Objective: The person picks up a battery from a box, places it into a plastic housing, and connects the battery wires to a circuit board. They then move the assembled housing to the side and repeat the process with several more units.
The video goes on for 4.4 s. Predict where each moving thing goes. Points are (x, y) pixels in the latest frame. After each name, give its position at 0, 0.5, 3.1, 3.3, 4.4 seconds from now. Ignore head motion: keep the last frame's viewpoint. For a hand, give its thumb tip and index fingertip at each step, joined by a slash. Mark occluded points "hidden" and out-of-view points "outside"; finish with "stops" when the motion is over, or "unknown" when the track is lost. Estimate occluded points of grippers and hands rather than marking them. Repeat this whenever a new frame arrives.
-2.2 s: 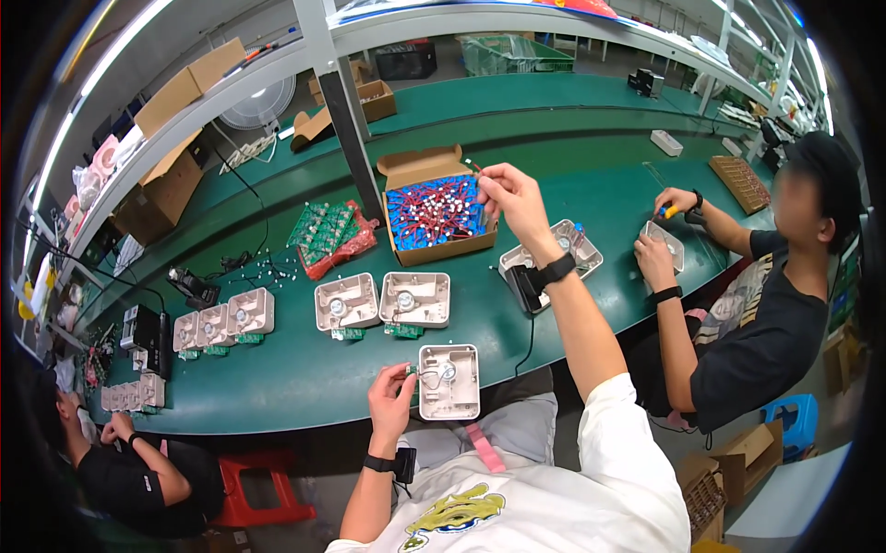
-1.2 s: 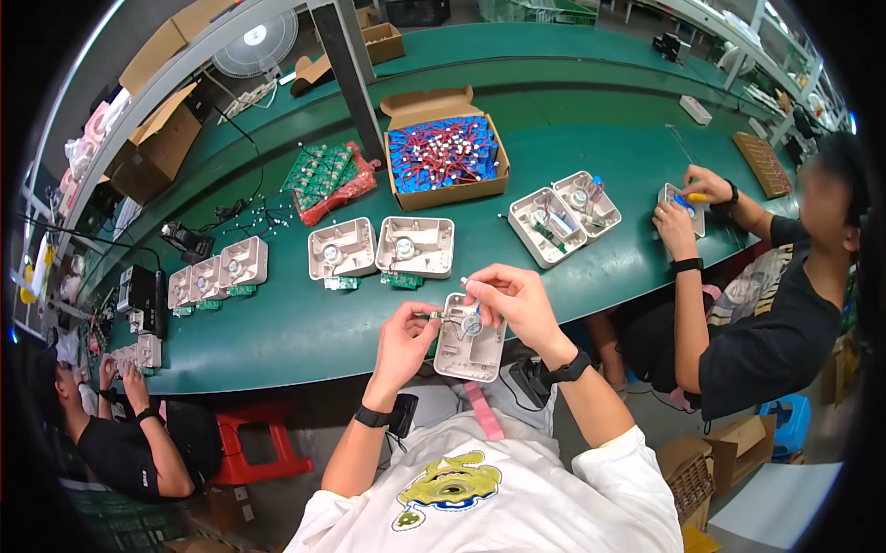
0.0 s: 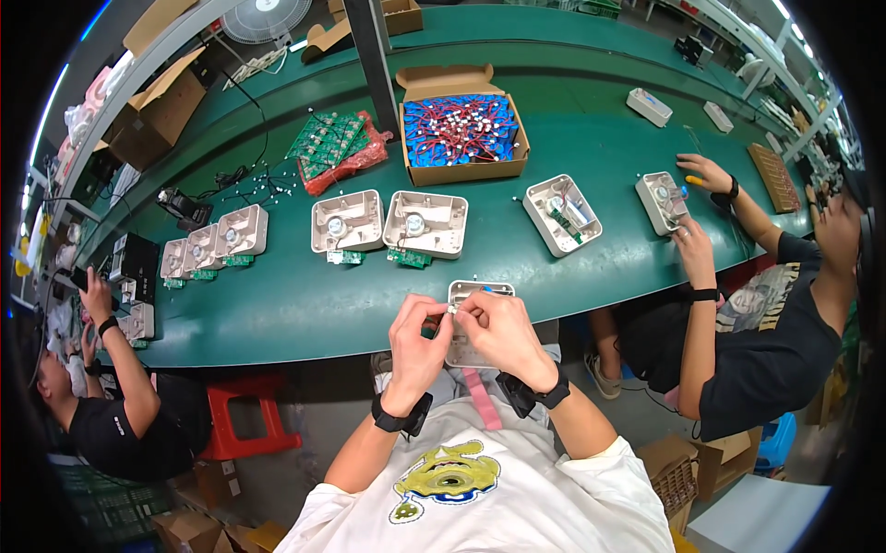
white plastic housing with circuit board: (479, 321) (480, 320) (546, 207) stops
white plastic housing with circuit board: (425, 224) (425, 224) (429, 223) (432, 252) (460, 300)
blue battery with red wires: (489, 289) (488, 289) (547, 181) stops
right hand: (462, 312)/(467, 313) (461, 310)/(463, 309) (448, 265)/(440, 245) (454, 297)/(450, 288) (460, 274)/(459, 271)

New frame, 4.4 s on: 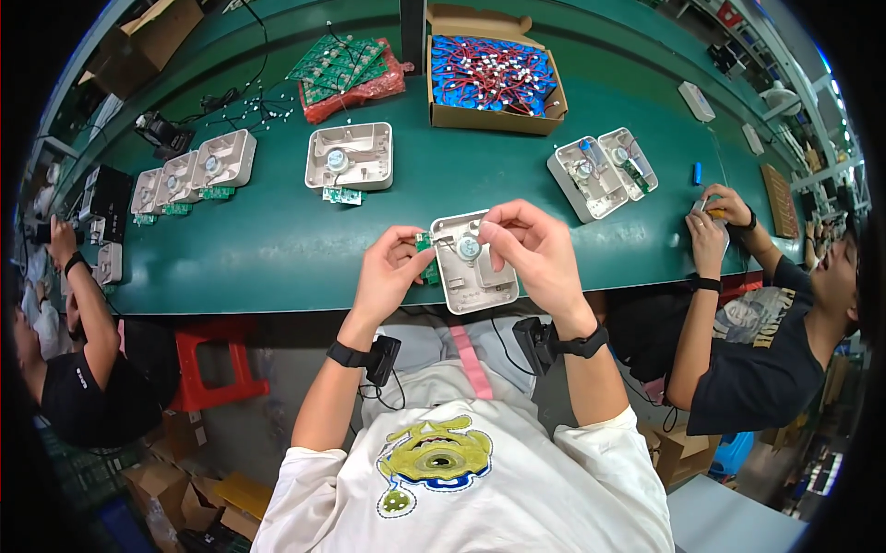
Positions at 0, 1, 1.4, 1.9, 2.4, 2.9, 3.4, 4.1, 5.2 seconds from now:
blue battery with red wires: hidden hidden hidden hidden (548, 97) (501, 225) (484, 234) hidden hidden
left hand: (432, 251)/(425, 236) (442, 254)/(438, 243) (447, 250)/(443, 240) stops
right hand: (483, 231)/(480, 228) (457, 245)/(460, 240) (459, 242)/(461, 235) (567, 109)/(571, 103) (584, 70)/(578, 69) (539, 170)/(532, 161) (483, 210)/(481, 212) (452, 236)/(460, 239) (461, 234)/(464, 237)

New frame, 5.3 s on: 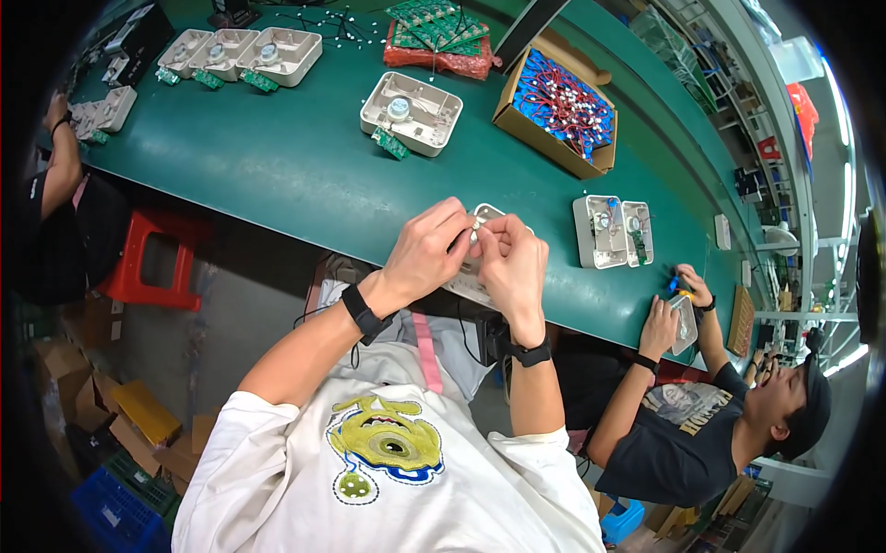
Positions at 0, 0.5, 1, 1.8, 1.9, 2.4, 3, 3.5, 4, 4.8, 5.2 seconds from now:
white plastic housing with circuit board: (487, 254) (493, 245) (543, 216) (596, 220) stops
white plastic housing with circuit board: (411, 115) (411, 115) (411, 115) (411, 115) (409, 110) (477, 155) (506, 238) (519, 236) (521, 234) (530, 231) (520, 228)
white plastic housing with circuit board: (281, 55) (281, 55) (281, 55) (281, 55) (296, 65) (406, 162) hidden hidden hidden hidden hidden
white plastic housing with circuit board: (226, 53) (226, 53) (226, 53) (226, 53) (234, 59) (340, 119) (450, 176) (459, 225) stops
white plastic housing with circuit board: (186, 51) (186, 51) (186, 51) (189, 53) (192, 56) (270, 92) (359, 113) (368, 112) (349, 104) (433, 165) (427, 163)
blue battery with red wires: hidden (500, 256) (552, 238) (608, 219) stops
left hand: (468, 229)/(470, 223) (471, 250)/(469, 238) (366, 183)/(375, 165) (214, 76)/(205, 65) (221, 80)/(210, 70) (301, 127)/(293, 123) (381, 156)/(372, 148) (361, 160)/(362, 148) (331, 156)/(333, 142) (393, 222)/(412, 214) (445, 269)/(448, 247)
right hand: (483, 228)/(483, 232) (442, 297)/(495, 252) (527, 260)/(547, 226) (416, 185)/(420, 137) (412, 168)/(416, 135) (472, 209)/(477, 200) (478, 282)/(485, 270) (483, 284)/(493, 263) (486, 279)/(497, 259) (489, 287)/(500, 261) (519, 250)/(513, 231)

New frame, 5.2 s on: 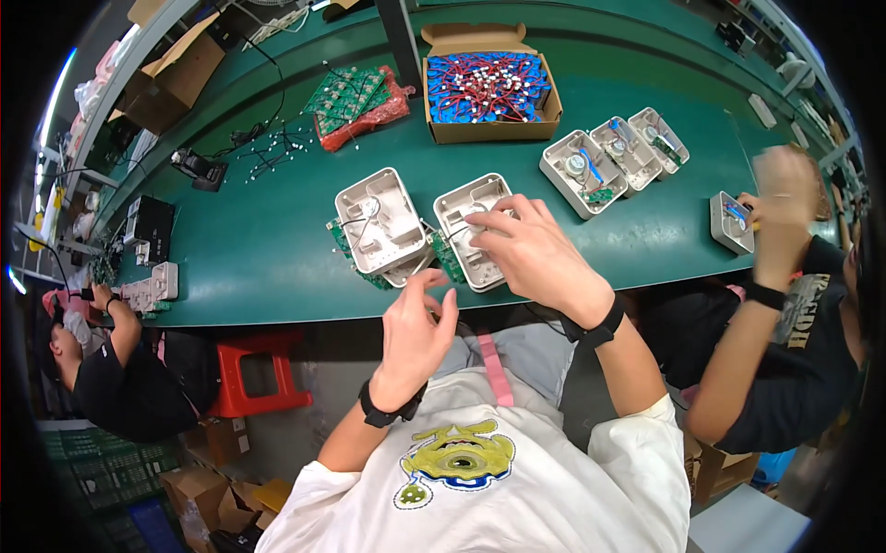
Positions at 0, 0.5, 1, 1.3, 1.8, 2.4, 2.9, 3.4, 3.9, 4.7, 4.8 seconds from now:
white plastic housing with circuit board: (479, 229) (506, 237) stops
left hand: (448, 296)/(439, 276) (465, 267)/(441, 236) (471, 248)/(460, 231) (468, 244)/(458, 232) (470, 246)/(460, 233) (472, 246)/(463, 234) (475, 246)/(464, 235) (476, 250)/(468, 235) (473, 251)/(468, 236) stops
right hand: (502, 248)/(484, 234) (516, 244)/(506, 237) (534, 203)/(525, 193) (533, 201)/(523, 192) (543, 200)/(539, 194) (515, 257)/(508, 258) (499, 263)/(499, 262) (493, 238)/(498, 236) (493, 237)/(497, 236) (542, 119)/(548, 117) (532, 112)/(538, 113)

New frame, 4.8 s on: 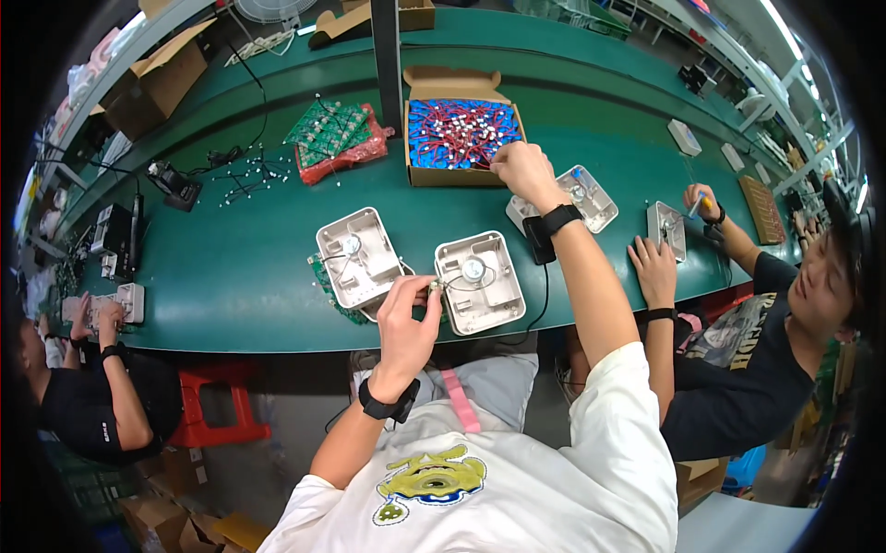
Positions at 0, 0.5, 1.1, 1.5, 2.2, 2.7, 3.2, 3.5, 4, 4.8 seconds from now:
blue battery with red wires: hidden (484, 141) (501, 146) (514, 143) (506, 263) (498, 244) (486, 256) (487, 264) (485, 276) (488, 255)
right hand: (498, 160)/(503, 159) (514, 123)/(508, 127) (523, 106)/(517, 111) (553, 109)/(543, 114) (552, 200)/(540, 216) (535, 187)/(522, 199) (501, 227)/(493, 218) (497, 242)/(484, 228) (492, 245)/(473, 246) (456, 287)/(460, 294)

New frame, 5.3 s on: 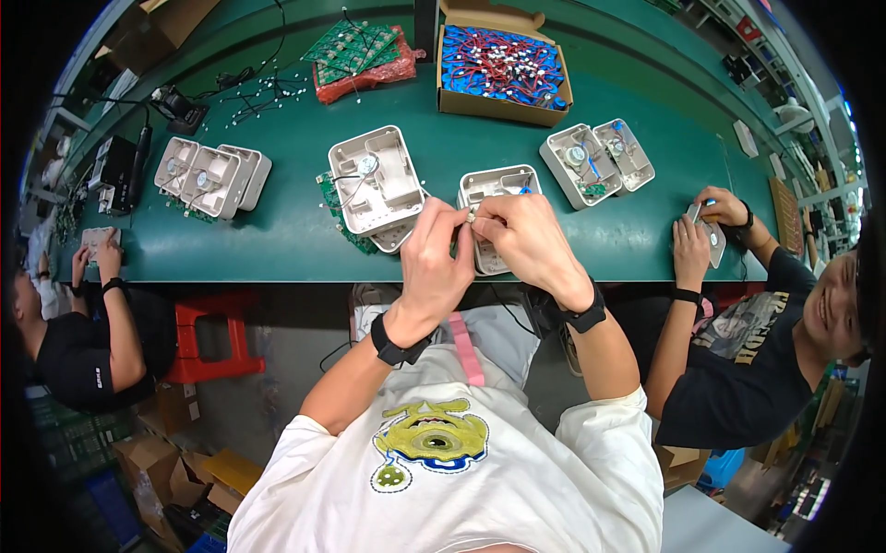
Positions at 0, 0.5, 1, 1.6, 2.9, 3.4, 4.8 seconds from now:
white plastic housing with circuit board: (501, 217) (503, 205) (549, 186) (583, 160) stops
white plastic housing with circuit board: hidden hidden (496, 223) (495, 224) (516, 238) (511, 236) (516, 243)
blue battery with red wires: (525, 191) (525, 180) (557, 154) (585, 135) (583, 136) (583, 136) hidden
left hand: (462, 224)/(463, 214) (475, 227)/(473, 209) (474, 267)/(480, 244) (475, 255)/(462, 213) (469, 233)/(466, 221) (476, 235)/(475, 221) (474, 235)/(476, 217)
right hand: (480, 223)/(487, 224) (478, 258)/(528, 189) (542, 220)/(579, 172) (574, 194)/(602, 164) (549, 207)/(544, 203) (498, 228)/(502, 226) (551, 80)/(553, 69)

